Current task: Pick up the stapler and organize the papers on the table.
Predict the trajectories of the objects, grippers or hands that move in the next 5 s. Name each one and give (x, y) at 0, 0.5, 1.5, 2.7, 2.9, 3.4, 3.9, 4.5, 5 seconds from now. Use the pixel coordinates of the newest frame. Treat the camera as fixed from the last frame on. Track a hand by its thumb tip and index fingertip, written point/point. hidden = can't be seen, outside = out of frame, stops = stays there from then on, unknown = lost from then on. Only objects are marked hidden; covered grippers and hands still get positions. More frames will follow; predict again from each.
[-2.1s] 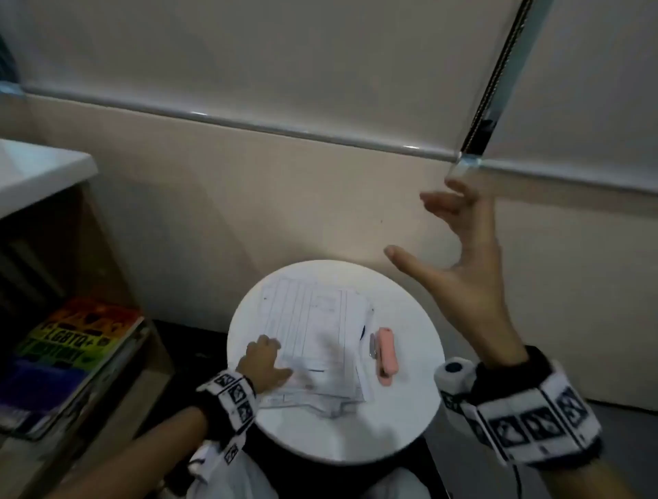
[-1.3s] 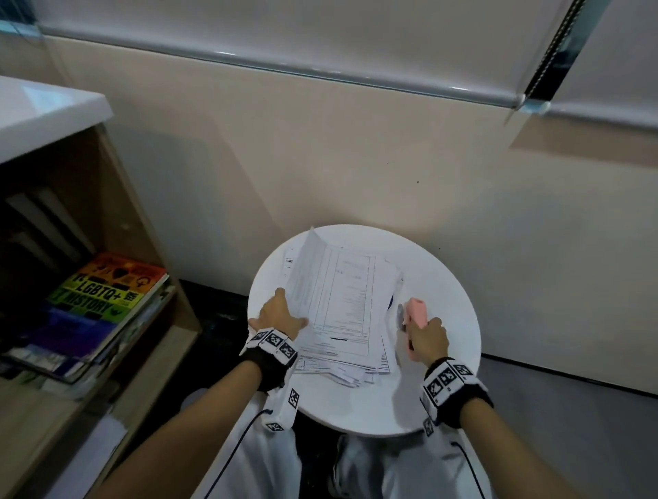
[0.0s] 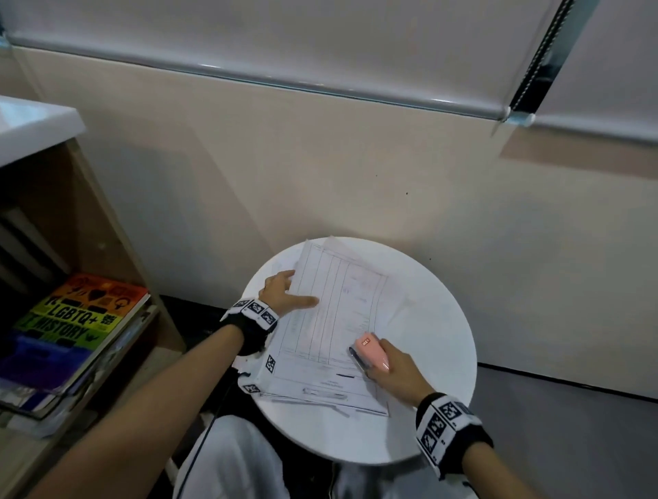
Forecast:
pink stapler: (372, 353) (404, 317) (324, 325) (385, 345) (382, 336) (377, 323) (383, 317) (375, 350) (352, 371)
set of papers with ruled table form: (329, 324) (334, 346) (338, 414) (342, 408) stops
left hand: (323, 303)/(301, 281) (311, 308)/(290, 286) (308, 363)/(306, 324) (356, 380)/(355, 335) (355, 382)/(358, 339) (355, 382)/(361, 342) (358, 346)/(357, 327) (350, 334)/(350, 336) (193, 400)/(195, 400)
right hand: (366, 367)/(370, 342) (390, 318)/(391, 311) (319, 332)/(336, 315) (377, 348)/(387, 335) (379, 341)/(389, 329) (373, 330)/(389, 313) (377, 322)/(386, 301) (366, 354)/(376, 323) (347, 363)/(353, 342)

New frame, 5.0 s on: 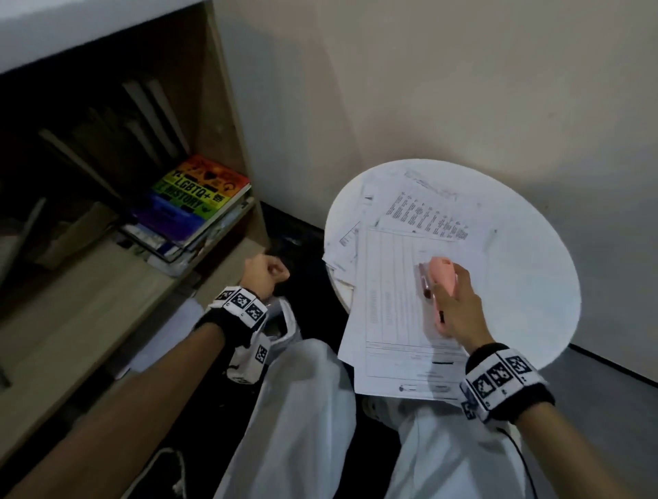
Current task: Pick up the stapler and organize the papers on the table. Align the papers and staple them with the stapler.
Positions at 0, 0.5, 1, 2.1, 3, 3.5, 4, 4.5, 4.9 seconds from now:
pink stapler: (441, 288) (442, 287) (463, 290) (506, 310) (602, 263) (654, 260) (599, 250) outside (522, 84)
set of papers with ruled table form: (411, 314) (411, 314) (411, 314) (425, 311) (495, 238) (526, 240) (502, 253) (488, 300) (500, 331)
left hand: (285, 277)/(286, 277) (269, 307)/(272, 311) (314, 252)/(312, 248) (379, 260)/(373, 258) (434, 187)/(421, 144) (451, 179)/(443, 173) (457, 187)/(453, 184) (433, 194)/(457, 195) (440, 204)/(457, 208)
right hand: (435, 281)/(444, 265) (438, 280)/(439, 264) (448, 279)/(452, 291) (478, 328)/(507, 316) (529, 268)/(590, 239) (562, 262)/(640, 234) (537, 260)/(570, 232) outside (509, 47)/(482, 95)

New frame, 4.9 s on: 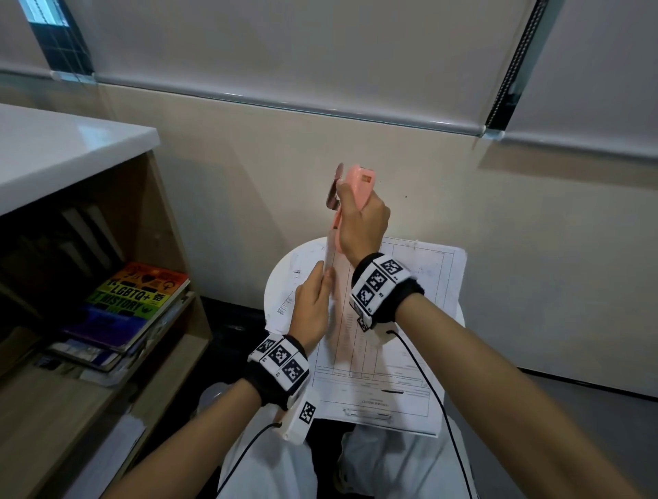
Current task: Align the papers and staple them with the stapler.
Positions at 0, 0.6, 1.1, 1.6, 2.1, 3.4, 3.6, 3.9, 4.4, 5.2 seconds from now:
pink stapler: (355, 196) (457, 243) (468, 330) (464, 317) (432, 309) (447, 301) (409, 302) (347, 330) (329, 325) (321, 324)
set of papers with ruled table form: (386, 337) (371, 315) (432, 325) (432, 316) (407, 311) (409, 304) stops
set of papers with dense printed text: (339, 278) (339, 278) (339, 278) (343, 289) (321, 295) (344, 357) (350, 367) (345, 377) (346, 371) (346, 371)
thick stack of printed forms: (288, 296) (288, 296) (288, 296) (320, 351) (297, 347) (311, 285) stops
left hand: (332, 265)/(345, 266) (320, 260)/(333, 255) (323, 303)/(299, 292) (314, 314)/(281, 292) (293, 312)/(269, 297) (296, 343)/(302, 325) (310, 366)/(301, 354) (319, 347)/(315, 329) (319, 354)/(307, 316) (319, 359)/(309, 315)
right hand: (342, 180)/(337, 202) (460, 221)/(442, 219) (461, 315)/(457, 324) (452, 302)/(456, 314) (417, 298)/(427, 311) (433, 294)/(433, 302) (397, 301)/(409, 292) (339, 325)/(347, 323) (326, 333)/(330, 321) (319, 327)/(325, 315)

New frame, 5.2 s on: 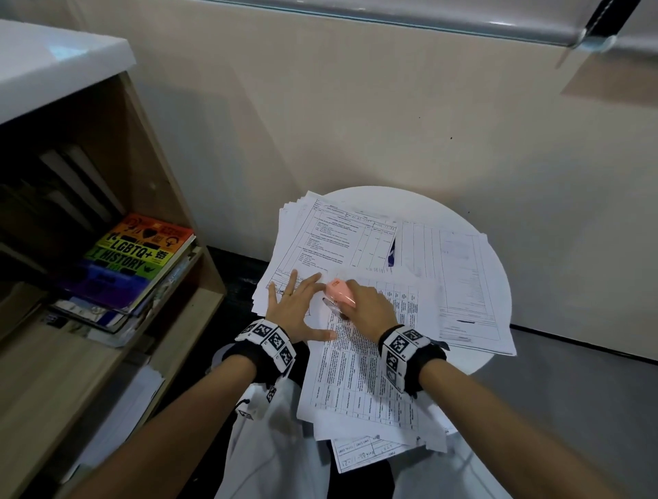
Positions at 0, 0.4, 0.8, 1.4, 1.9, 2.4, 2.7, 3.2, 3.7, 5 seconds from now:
pink stapler: (340, 294) (331, 295) (359, 301) (377, 303) (366, 302) (351, 303) (338, 302) (394, 297) (410, 293) (401, 274)
left hand: (338, 336)/(327, 283) (338, 335)/(321, 274) (338, 336)/(328, 285) (327, 308)/(329, 298) (303, 308)/(319, 293) (311, 300)/(317, 292) (313, 295)/(323, 281) (331, 285)/(343, 274) (400, 314)/(402, 286) (366, 322)/(392, 305)
right hand: (338, 299)/(345, 284) (332, 303)/(327, 276) (352, 307)/(354, 295) (370, 313)/(375, 295) (360, 309)/(365, 296) (348, 313)/(353, 298) (339, 311)/(347, 295) (383, 299)/(391, 295) (404, 296)/(413, 284) (398, 275)/(406, 263)

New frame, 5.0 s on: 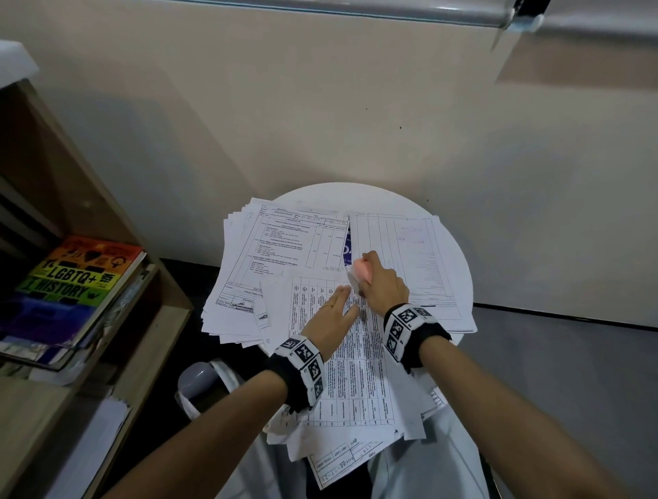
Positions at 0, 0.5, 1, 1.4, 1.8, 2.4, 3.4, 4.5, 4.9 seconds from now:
pink stapler: (361, 272) (372, 279) (362, 291) (348, 308) (360, 323) (367, 322) (398, 322) (435, 302) (446, 273)
set of papers with dense printed text: (339, 355) (339, 355) (339, 355) (339, 355) (339, 355) (339, 355) (341, 352) (349, 307) (352, 284)
left hand: (330, 325)/(355, 304) (348, 292)/(346, 295) (345, 296)/(343, 294) (279, 279)/(284, 278) (170, 385)/(176, 385) (193, 386)/(193, 385) (313, 348)/(272, 327) (290, 296)/(272, 279) (305, 241)/(305, 221)
right hand: (358, 273)/(366, 259) (363, 286)/(370, 259) (350, 296)/(357, 268) (340, 318)/(341, 285) (349, 314)/(354, 291) (357, 317)/(359, 290) (379, 343)/(397, 327) (404, 324)/(412, 307) (422, 298)/(435, 264)

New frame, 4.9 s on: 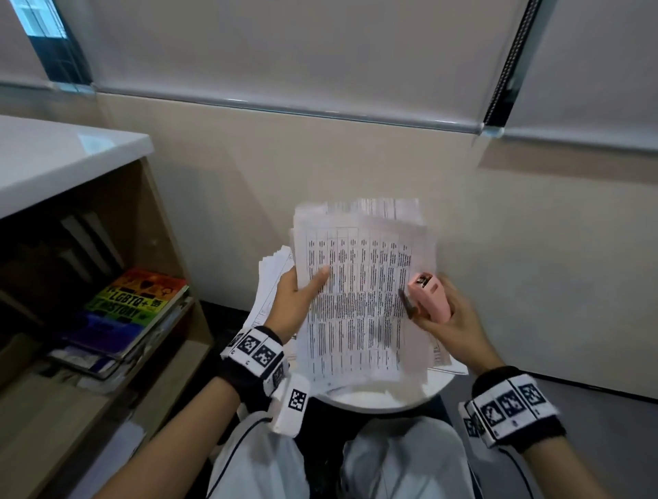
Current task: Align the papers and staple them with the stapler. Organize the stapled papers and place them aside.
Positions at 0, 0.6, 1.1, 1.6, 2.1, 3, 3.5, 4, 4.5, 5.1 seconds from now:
pink stapler: (429, 297) (418, 288) (421, 282) (423, 282) (415, 277) (360, 182) (380, 178) (432, 316) (423, 309) (439, 303)
set of papers with dense printed text: (360, 303) (358, 287) (364, 287) (366, 283) (370, 275) (373, 321) (365, 318) (362, 304) (367, 307) (404, 316)
left hand: (329, 269)/(328, 257) (317, 264)/(310, 248) (325, 254)/(325, 243) (327, 258)/(330, 254) (335, 255)/(336, 252) (330, 248)/(338, 253) (330, 250)/(337, 251) (333, 245)/(339, 238) (336, 251)/(339, 246) (295, 309)/(264, 299)
right hand: (412, 318)/(419, 289) (398, 308)/(411, 270) (398, 299)/(409, 269) (399, 292)/(407, 275) (393, 280)/(403, 261) (342, 177)/(340, 182) (364, 172)/(366, 167) (422, 308)/(405, 298) (409, 298)/(406, 302) (426, 299)/(440, 310)

